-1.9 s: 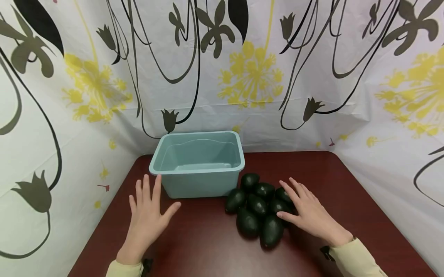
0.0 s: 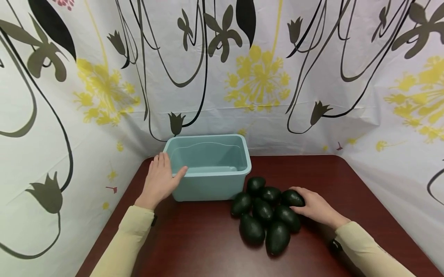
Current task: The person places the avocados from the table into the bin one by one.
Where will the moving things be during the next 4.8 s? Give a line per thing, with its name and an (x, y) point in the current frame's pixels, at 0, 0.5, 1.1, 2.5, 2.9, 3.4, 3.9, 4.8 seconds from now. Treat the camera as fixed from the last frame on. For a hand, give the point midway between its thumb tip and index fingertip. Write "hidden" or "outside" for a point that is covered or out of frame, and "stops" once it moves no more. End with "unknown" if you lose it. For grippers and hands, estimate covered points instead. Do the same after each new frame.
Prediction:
dark green avocado: (293, 199) (295, 198) (298, 187) (282, 163) (272, 161) (262, 155) (250, 153) (232, 153)
right hand: (292, 199) (295, 198) (296, 186) (281, 163) (271, 160) (260, 156) (250, 152) (232, 152)

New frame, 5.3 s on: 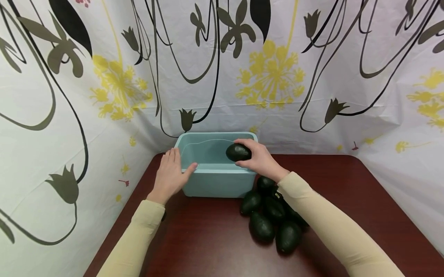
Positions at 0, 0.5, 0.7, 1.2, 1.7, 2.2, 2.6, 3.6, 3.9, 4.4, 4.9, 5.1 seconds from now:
dark green avocado: (239, 153) (237, 156) (237, 156) (237, 157) (237, 158) (225, 163) (215, 167) stops
right hand: (238, 153) (237, 156) (236, 156) (236, 156) (236, 158) (236, 158) (237, 157) (246, 157) (255, 160) (269, 169) (278, 188) (281, 196)

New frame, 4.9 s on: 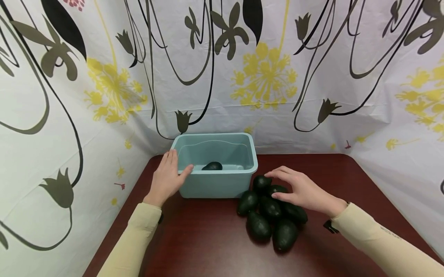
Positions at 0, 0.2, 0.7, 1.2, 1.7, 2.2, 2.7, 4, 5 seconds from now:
dark green avocado: (284, 235) (284, 235) (284, 235) (284, 235) (284, 235) (285, 237) (285, 237) (285, 223) (278, 202)
right hand: (273, 187) (276, 194) (282, 210) (285, 227) (287, 234) (287, 237) (286, 238) (287, 223) (280, 202)

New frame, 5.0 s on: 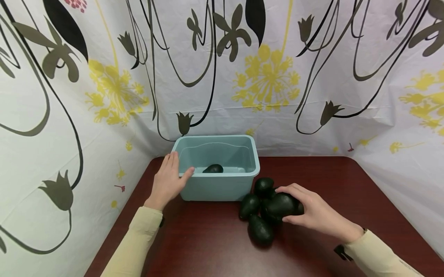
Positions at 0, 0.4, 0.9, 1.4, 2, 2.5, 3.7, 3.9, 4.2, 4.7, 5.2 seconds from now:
dark green avocado: (281, 206) (277, 198) (274, 190) (269, 179) (261, 169) (253, 161) (233, 158) (231, 160) (231, 161) (231, 161) hidden
right hand: (283, 206) (280, 199) (277, 191) (271, 180) (263, 170) (254, 161) (233, 158) (232, 161) stops

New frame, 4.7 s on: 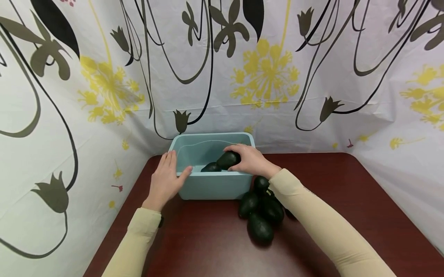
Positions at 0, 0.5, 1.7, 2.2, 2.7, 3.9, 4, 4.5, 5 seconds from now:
dark green avocado: (229, 160) hidden (241, 171) stops
dark green avocado: (291, 212) (291, 212) (291, 212) (291, 212) (291, 212) (291, 212) (291, 212) (304, 207) (304, 208)
right hand: (229, 161) (229, 162) (239, 156) (252, 159) (265, 167) (294, 198) (296, 200) (299, 207) (298, 207)

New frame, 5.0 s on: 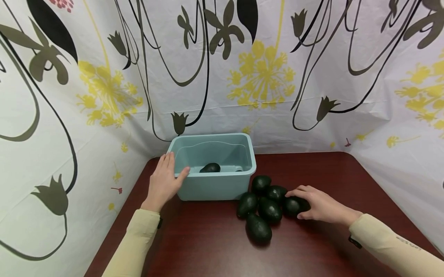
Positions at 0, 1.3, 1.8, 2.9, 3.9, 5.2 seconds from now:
dark green avocado: (296, 206) (298, 204) (298, 196) (291, 180) (271, 160) (235, 155)
right hand: (296, 207) (298, 204) (298, 197) (291, 181) (270, 161) (235, 155)

